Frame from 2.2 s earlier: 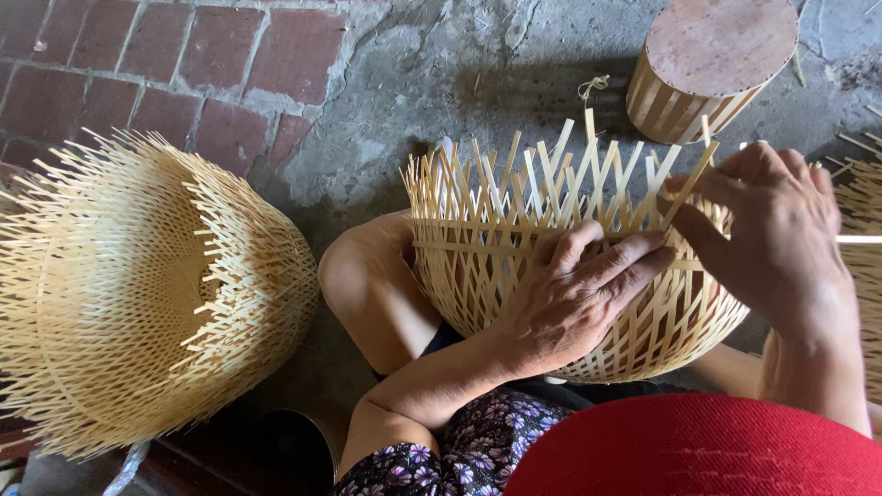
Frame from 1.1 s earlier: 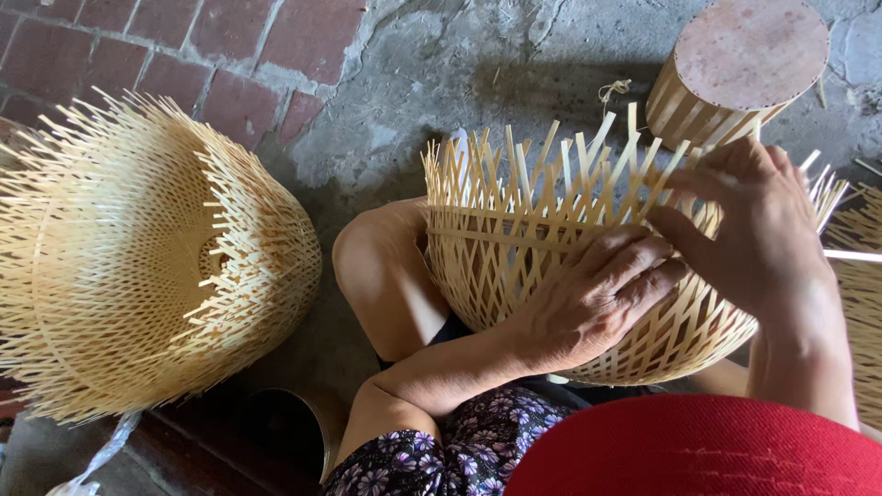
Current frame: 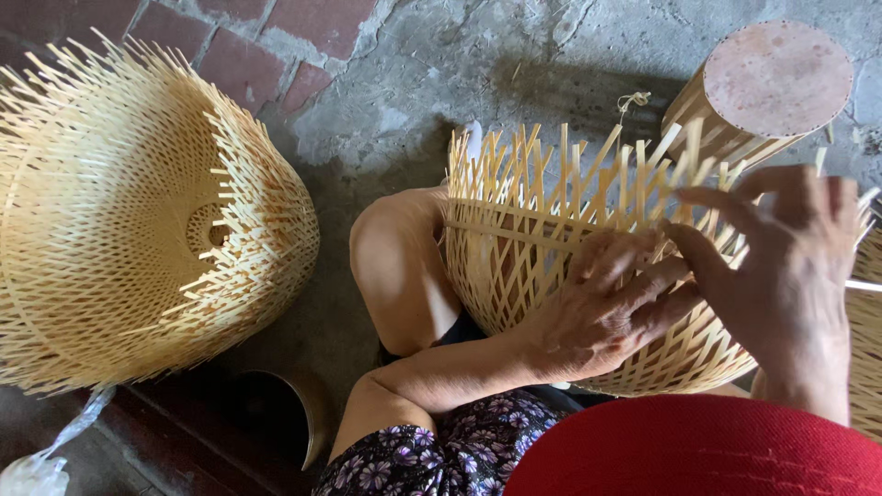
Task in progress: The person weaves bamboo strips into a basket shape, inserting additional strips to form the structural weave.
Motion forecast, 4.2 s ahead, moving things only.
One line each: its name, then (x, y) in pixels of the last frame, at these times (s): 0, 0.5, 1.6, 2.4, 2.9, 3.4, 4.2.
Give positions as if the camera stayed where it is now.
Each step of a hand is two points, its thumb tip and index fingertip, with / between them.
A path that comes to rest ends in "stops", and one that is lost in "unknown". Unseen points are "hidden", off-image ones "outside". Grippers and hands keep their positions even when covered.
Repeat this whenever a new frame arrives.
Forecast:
open-weave bamboo basket: (620, 269) (622, 269) (681, 290) (621, 300) (610, 287) (642, 307) (709, 305)
long thin bamboo strip: (857, 285) hidden (738, 284) (795, 293) (775, 281) (746, 283) (808, 290)
left hand: (673, 310)/(711, 289) (677, 311)/(708, 287) (714, 300)/(691, 302) (645, 299)/(625, 238) (474, 236)/(445, 198) (479, 217)/(451, 188) (692, 302)/(713, 257)
right hand: (674, 240)/(696, 196) (678, 233)/(688, 221) (780, 272)/(803, 295) (831, 318)/(813, 313) (790, 290)/(768, 283) (795, 305)/(783, 299) (795, 278)/(821, 258)

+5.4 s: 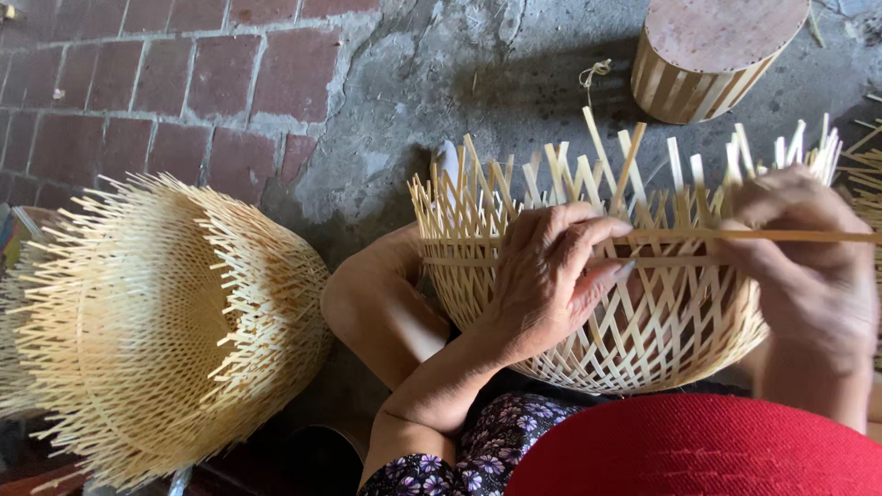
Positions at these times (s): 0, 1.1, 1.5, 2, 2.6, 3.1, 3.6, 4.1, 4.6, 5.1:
open-weave bamboo basket: (613, 276) (641, 260) (633, 262) (616, 268) (606, 274) (565, 263) (596, 256) (607, 265) stops
long thin bamboo strip: (751, 234) (778, 226) (846, 216) (857, 230) (874, 225) (834, 190) outside (825, 214) (828, 213) (663, 220)
left hand: (628, 269)/(621, 222) (622, 263)/(620, 224) (619, 268)/(610, 227) (621, 268)/(618, 227) (613, 269)/(610, 231) (568, 254)/(561, 221) (586, 253)/(585, 218) (622, 263)/(618, 230) (629, 267)/(611, 214) (624, 264)/(609, 211)
right hand: (732, 236)/(741, 212) (724, 222)/(740, 211) (697, 213)/(721, 196) (682, 231)/(701, 212) (679, 229)/(702, 183) (604, 199)/(604, 164) (680, 165)/(674, 146) (652, 205)/(641, 187) (635, 217)/(656, 173) (666, 189)/(679, 151)

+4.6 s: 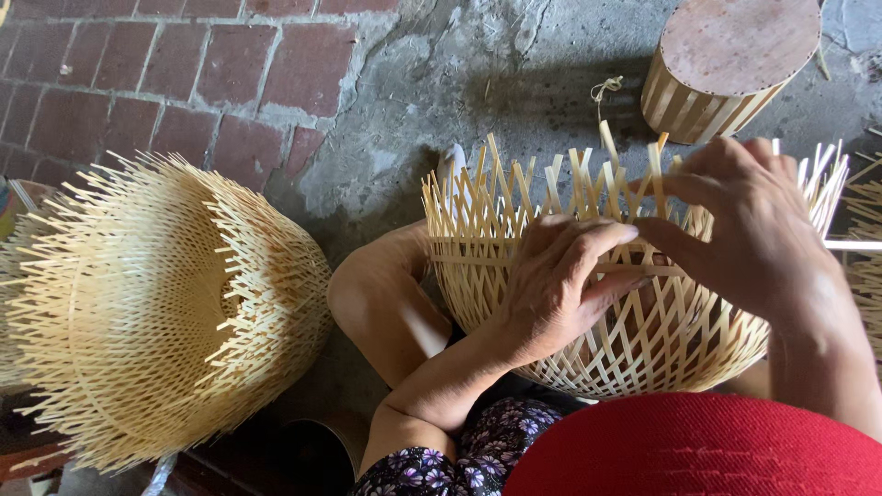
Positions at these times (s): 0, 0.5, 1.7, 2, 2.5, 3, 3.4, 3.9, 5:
open-weave bamboo basket: (620, 282) (617, 277) (634, 277) (640, 276) (642, 281) stops
long thin bamboo strip: (835, 245) (670, 242) (723, 232) (726, 240) (725, 242) (730, 251) (775, 242) (822, 247) (828, 257)
left hand: (640, 285)/(626, 232) (635, 282)/(625, 229) (612, 269)/(597, 252) (635, 292)/(608, 294) (621, 285)/(611, 293) (643, 307)/(646, 242) (645, 300)/(646, 236) (657, 301)/(667, 239) (654, 302)/(671, 246)
right hand: (646, 237)/(669, 196) (680, 211)/(694, 175) (754, 222)/(765, 234) (745, 235)/(770, 252) (741, 238)/(760, 253) (748, 239)/(762, 255) (778, 253)/(783, 256) (766, 245)/(772, 236) (764, 247)/(807, 201)

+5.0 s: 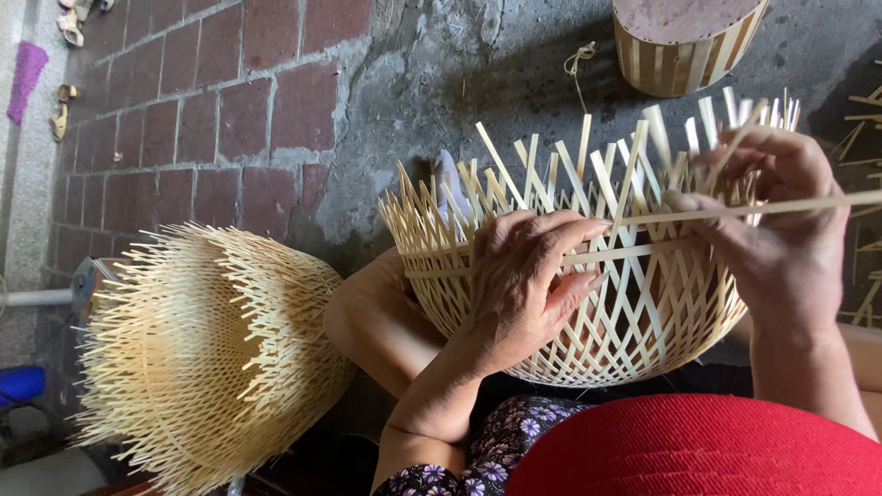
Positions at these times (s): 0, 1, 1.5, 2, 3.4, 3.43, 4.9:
long thin bamboo strip: (751, 209) (748, 195) (760, 199) (761, 201) (725, 209) (727, 209) (829, 206)
right hand: (691, 210)/(726, 155) (646, 211)/(649, 193) (759, 256)/(736, 238) (667, 208)/(679, 173) (737, 208)/(746, 195) (733, 204)/(745, 195) (661, 200)/(664, 186)

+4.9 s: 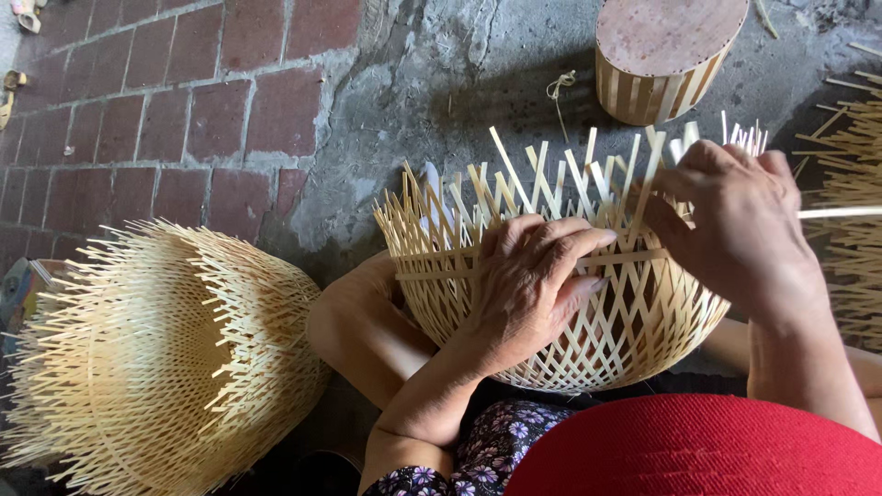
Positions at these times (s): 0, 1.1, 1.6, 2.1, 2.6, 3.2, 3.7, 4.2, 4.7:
open-weave bamboo basket: (568, 269) (569, 263) (590, 256) (571, 267) (600, 279) (598, 267) stops
long thin bamboo strip: (813, 214) (733, 221) (773, 206) (758, 220) (715, 254) (730, 224) (744, 241) (730, 237) (721, 235)
left hand: (601, 284)/(604, 235) (598, 285)/(611, 235) (597, 275)/(606, 234) (412, 261)/(405, 247) (419, 235)/(412, 222) (600, 280)/(597, 234) (616, 253)/(600, 197) (662, 288)/(603, 168) (636, 261)/(634, 235)
right hand: (651, 208)/(654, 195) (730, 203)/(759, 170) (794, 218)/(780, 218) (729, 221)/(706, 211) (779, 240)/(759, 243) (822, 212)/(805, 210) (677, 246)/(677, 233) (656, 254)/(674, 242) (690, 226)/(700, 205)

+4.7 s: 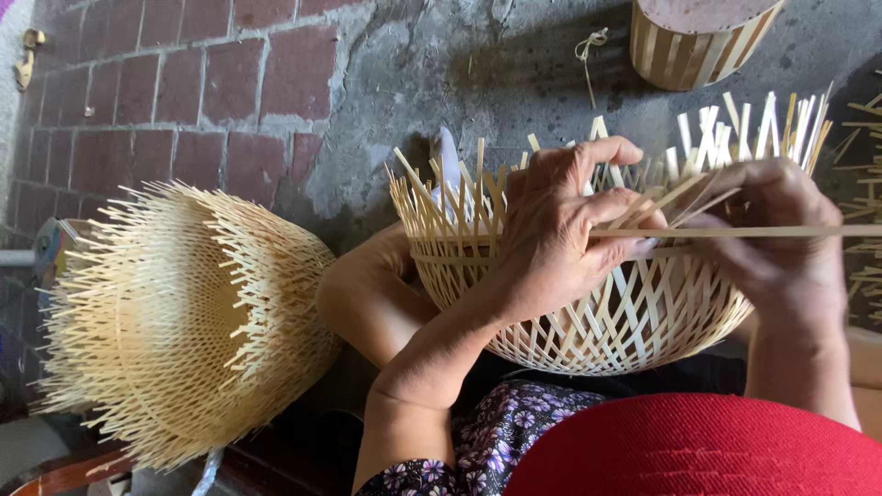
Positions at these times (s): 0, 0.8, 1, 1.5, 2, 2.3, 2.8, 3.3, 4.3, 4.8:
long thin bamboo strip: (744, 231) (750, 222) (719, 236) (782, 217) (796, 233) (789, 242) (801, 231) (786, 242) (755, 188) (862, 195)
left hand: (649, 255)/(647, 228) (651, 281)/(638, 225) (657, 275)/(641, 179) (631, 273)/(627, 214) (649, 254)/(642, 216) (664, 261)/(656, 224) (661, 264)/(666, 224) (660, 296)/(656, 226) (674, 284)/(679, 189) (649, 292)/(672, 234)
right hand: (710, 220)/(722, 197) (753, 262)/(759, 225) (716, 230)/(728, 215) (798, 225)/(810, 227) (669, 237)/(673, 222) (744, 249)/(734, 229) (681, 204)/(702, 167) (698, 223)/(698, 208) (724, 235)/(729, 234) (673, 235)/(677, 210)

